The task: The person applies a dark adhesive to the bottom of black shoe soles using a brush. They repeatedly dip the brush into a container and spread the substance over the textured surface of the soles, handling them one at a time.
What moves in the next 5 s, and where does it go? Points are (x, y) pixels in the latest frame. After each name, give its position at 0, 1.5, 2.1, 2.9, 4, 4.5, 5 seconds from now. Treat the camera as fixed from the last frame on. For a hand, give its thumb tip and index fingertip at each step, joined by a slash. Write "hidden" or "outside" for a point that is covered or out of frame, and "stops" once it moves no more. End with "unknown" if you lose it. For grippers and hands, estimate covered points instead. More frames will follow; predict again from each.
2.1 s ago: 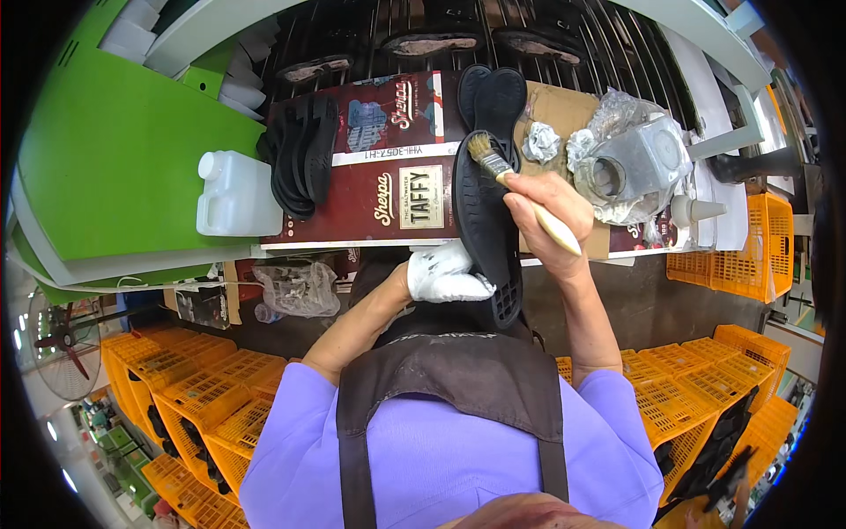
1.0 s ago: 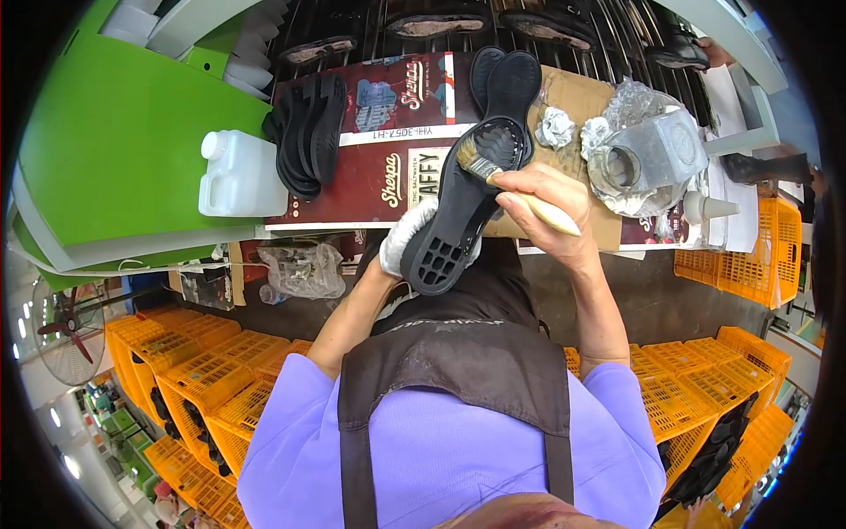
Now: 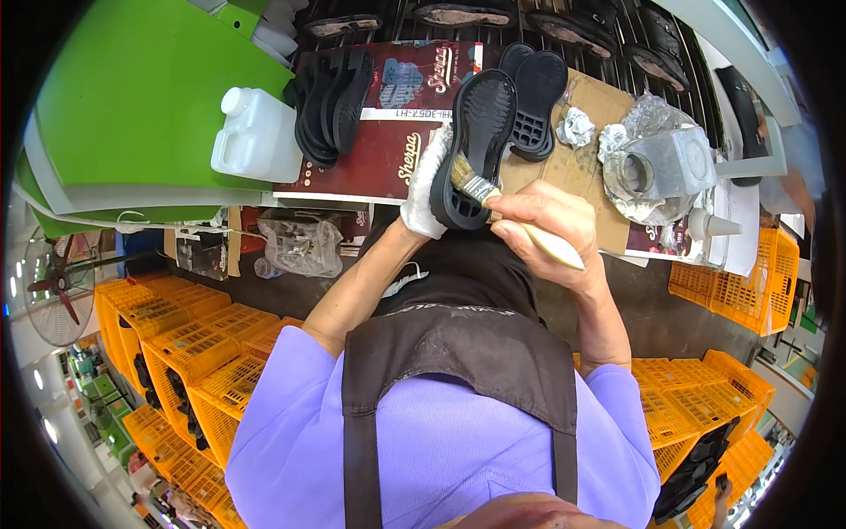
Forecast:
wooden-handled glue brush: (510, 214) (521, 214) (592, 199) (528, 210) (509, 167) (556, 155) (518, 170)
black shoe sole: (476, 148) (499, 223) (490, 195) (467, 171) (488, 214) (466, 172) (468, 169)
left hand: (436, 130)/(487, 130) (475, 246)/(508, 207) (471, 160)/(509, 196) (530, 188)/(535, 163) (496, 257)/(520, 233) (428, 171)/(478, 189) (431, 162)/(478, 177)
right hand: (500, 223)/(496, 204) (539, 235)/(516, 232) (605, 220)/(590, 211) (520, 210)/(525, 193) (504, 172)/(497, 168) (544, 164)/(542, 149) (519, 175)/(508, 167)

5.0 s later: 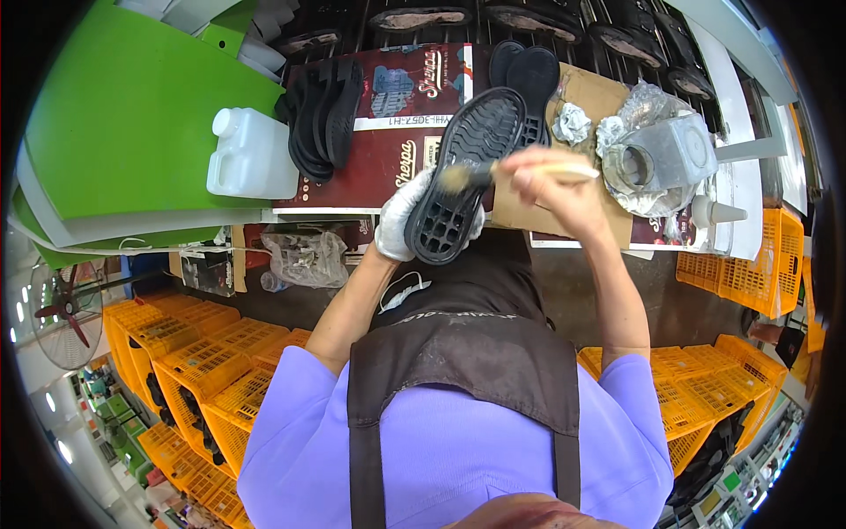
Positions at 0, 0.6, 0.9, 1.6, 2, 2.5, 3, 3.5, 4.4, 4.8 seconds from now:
wooden-handled glue brush: (516, 173) (537, 159) (532, 170) (529, 143) (487, 241) (473, 249) (504, 231) (509, 226) (559, 131) (533, 184)
black shoe sole: (465, 175) (463, 188) (461, 179) (457, 179) (447, 170) (447, 164) (446, 157) (438, 145) (465, 185) (458, 162)
left hand: (428, 170)/(476, 182) (430, 177)/(474, 189) (424, 178)/(470, 186) (419, 179)/(461, 189) (401, 166)/(451, 171) (400, 156)/(452, 158) (413, 162)/(456, 157) (427, 163)/(445, 136) (423, 181)/(474, 187) (446, 196)/(456, 155)
right hand: (517, 178)/(505, 171) (534, 168)/(526, 154) (518, 173)/(514, 163) (531, 139)/(521, 138) (486, 243)/(476, 234) (475, 260)/(459, 250) (498, 228)/(491, 221) (497, 225)/(497, 220) (549, 133)/(545, 121) (512, 177)/(511, 181)

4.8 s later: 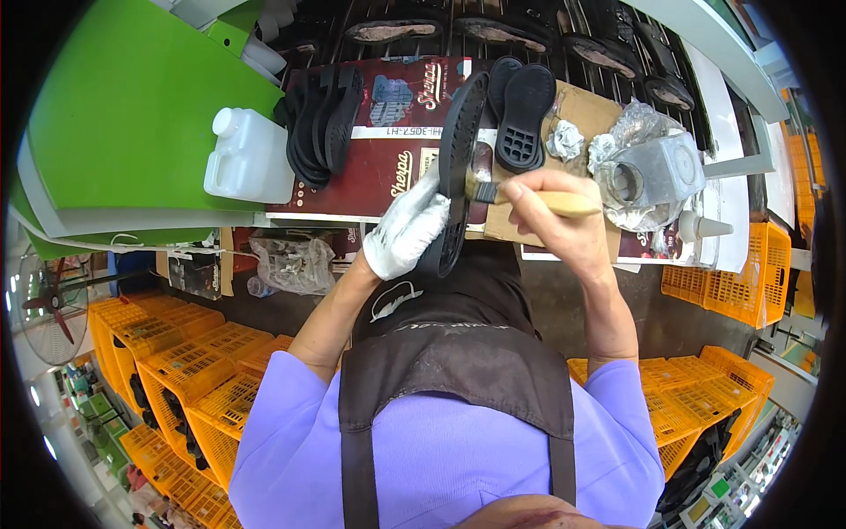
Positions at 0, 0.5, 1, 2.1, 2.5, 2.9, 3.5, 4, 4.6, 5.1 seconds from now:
wooden-handled glue brush: (529, 198) (512, 186) (650, 213) (573, 210) (567, 220) (555, 224) (547, 220) (545, 219) (543, 220) (554, 228)
black shoe sole: (455, 175) (452, 174) (477, 98) hidden hidden hidden hidden hidden hidden hidden
left hand: (445, 207)/(454, 167) (421, 186)/(457, 168) (405, 101)/(496, 112) (380, 140)/(370, 120) (354, 94)/(334, 75) (348, 94)/(329, 71) (347, 97)/(326, 69) (330, 157)/(288, 133) (329, 155)/(279, 161) (330, 154)/(303, 158)
right hand: (510, 191)/(508, 195) (505, 199)/(501, 184) (663, 215)/(652, 203) (581, 210)/(571, 204) (571, 217)/(559, 212) (555, 221)/(542, 218) (548, 214)/(534, 210) (545, 211)/(531, 209) (543, 215)/(528, 212) (555, 222)/(545, 218)

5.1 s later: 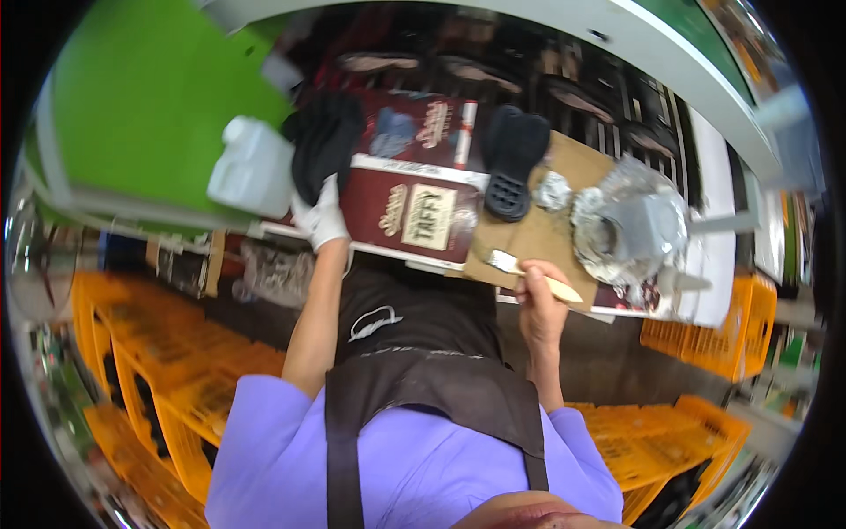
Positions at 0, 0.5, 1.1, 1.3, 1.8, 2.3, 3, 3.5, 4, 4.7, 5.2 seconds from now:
wooden-handled glue brush: (529, 274) (534, 270) (565, 241) (542, 165) (536, 157) (533, 144) (759, 305) (701, 277) (736, 327) (617, 241) (624, 263)
stack of black shoe soles: (324, 143) (339, 166) (367, 175) (369, 173) (365, 175) (380, 176) (380, 179) (381, 174) stops
pair of black shoe soles: (513, 159) (513, 159) (513, 159) (513, 159) (508, 150) (503, 140) (756, 269) (693, 257) (693, 268) stops
black shoe sole: hidden hidden hidden hidden hidden hidden hidden hidden (365, 159) (446, 177) (495, 211)
left hand: (329, 177)/(303, 177) (301, 189)/(286, 178) (390, 111)/(389, 113) (400, 124)/(392, 108) (398, 124)/(385, 106) (356, 140)/(347, 126) (336, 141)/(338, 136) (341, 152)/(329, 140) (362, 144)/(337, 154) (432, 187)/(458, 180) (462, 188)/(511, 212)
right hand: (531, 269)/(522, 263) (542, 269)/(533, 263) (546, 235)/(546, 215) (497, 169)/(532, 164) (504, 172)/(523, 156) (499, 171)/(515, 155) (736, 289)/(760, 291) (685, 264)/(702, 266) (747, 312)/(746, 303) (611, 234)/(614, 236) (617, 250)/(614, 256)

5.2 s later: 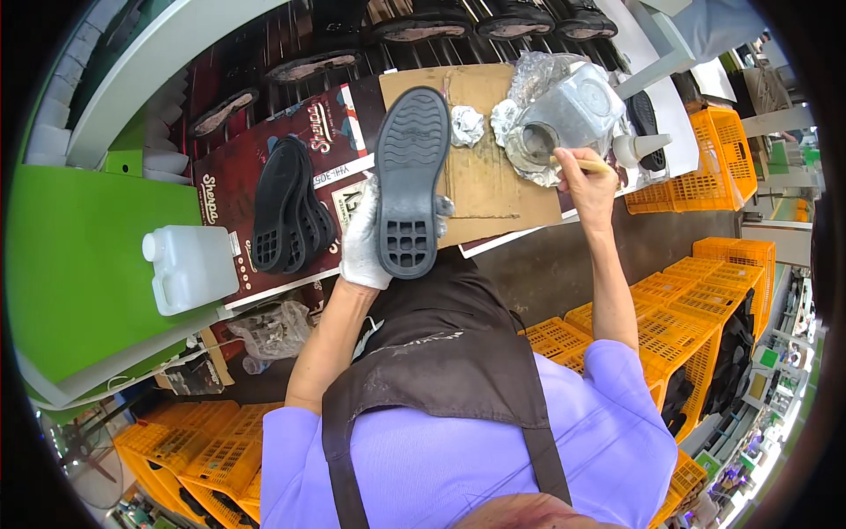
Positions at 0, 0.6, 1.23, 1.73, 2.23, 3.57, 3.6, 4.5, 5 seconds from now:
wooden-handled glue brush: (571, 160) (568, 168) (580, 163) (518, 194) (496, 199) (440, 242) (439, 242) (430, 258) (451, 227)
black shoe sole: (410, 181) (429, 171) (383, 165) (388, 190) (395, 196) (413, 202) (414, 201) (437, 209) (439, 233)
left hand: (366, 178)/(427, 173) (417, 191)/(446, 168) (442, 191)/(430, 149) (450, 208)/(447, 170) (471, 202)/(458, 145) (434, 199)/(424, 150) (435, 201)/(425, 153) (468, 269)/(471, 239) (461, 293)/(475, 260)
right hand: (558, 151)/(558, 158) (565, 178)/(560, 169) (588, 156)/(575, 149) (514, 241)/(523, 181) (480, 239)/(493, 184) (422, 282)/(436, 232) (421, 282)/(435, 234) (419, 304)/(425, 244) (443, 263)/(444, 216)

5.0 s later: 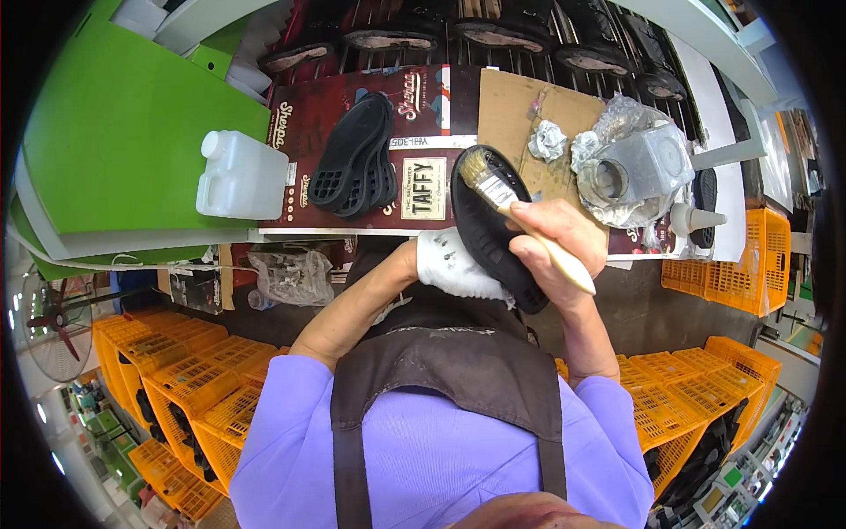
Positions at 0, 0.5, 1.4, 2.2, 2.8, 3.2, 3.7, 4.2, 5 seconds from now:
wooden-handled glue brush: (522, 217) (541, 185) (512, 210) (481, 241) (471, 260) (473, 247) (478, 238) (558, 215) (546, 188)
black shoe sole: (497, 227) (488, 226) (462, 212) (443, 184) (454, 205) (461, 226) (469, 248) (456, 223) (464, 223)
left hand: (498, 290)/(521, 264) (477, 278)/(496, 244) (414, 194)/(475, 210) (400, 161)/(457, 162) (435, 163)/(475, 167) (456, 185)/(483, 209) (461, 249)/(486, 237) (447, 179)/(481, 226) (420, 181)/(478, 211)
right hand: (505, 246)/(517, 206) (532, 194)/(535, 171) (501, 227)/(502, 198) (468, 260)/(469, 233) (471, 295)/(465, 252) (481, 278)/(465, 250) (495, 260)/(473, 250) (559, 233)/(545, 222) (542, 200)/(533, 184)

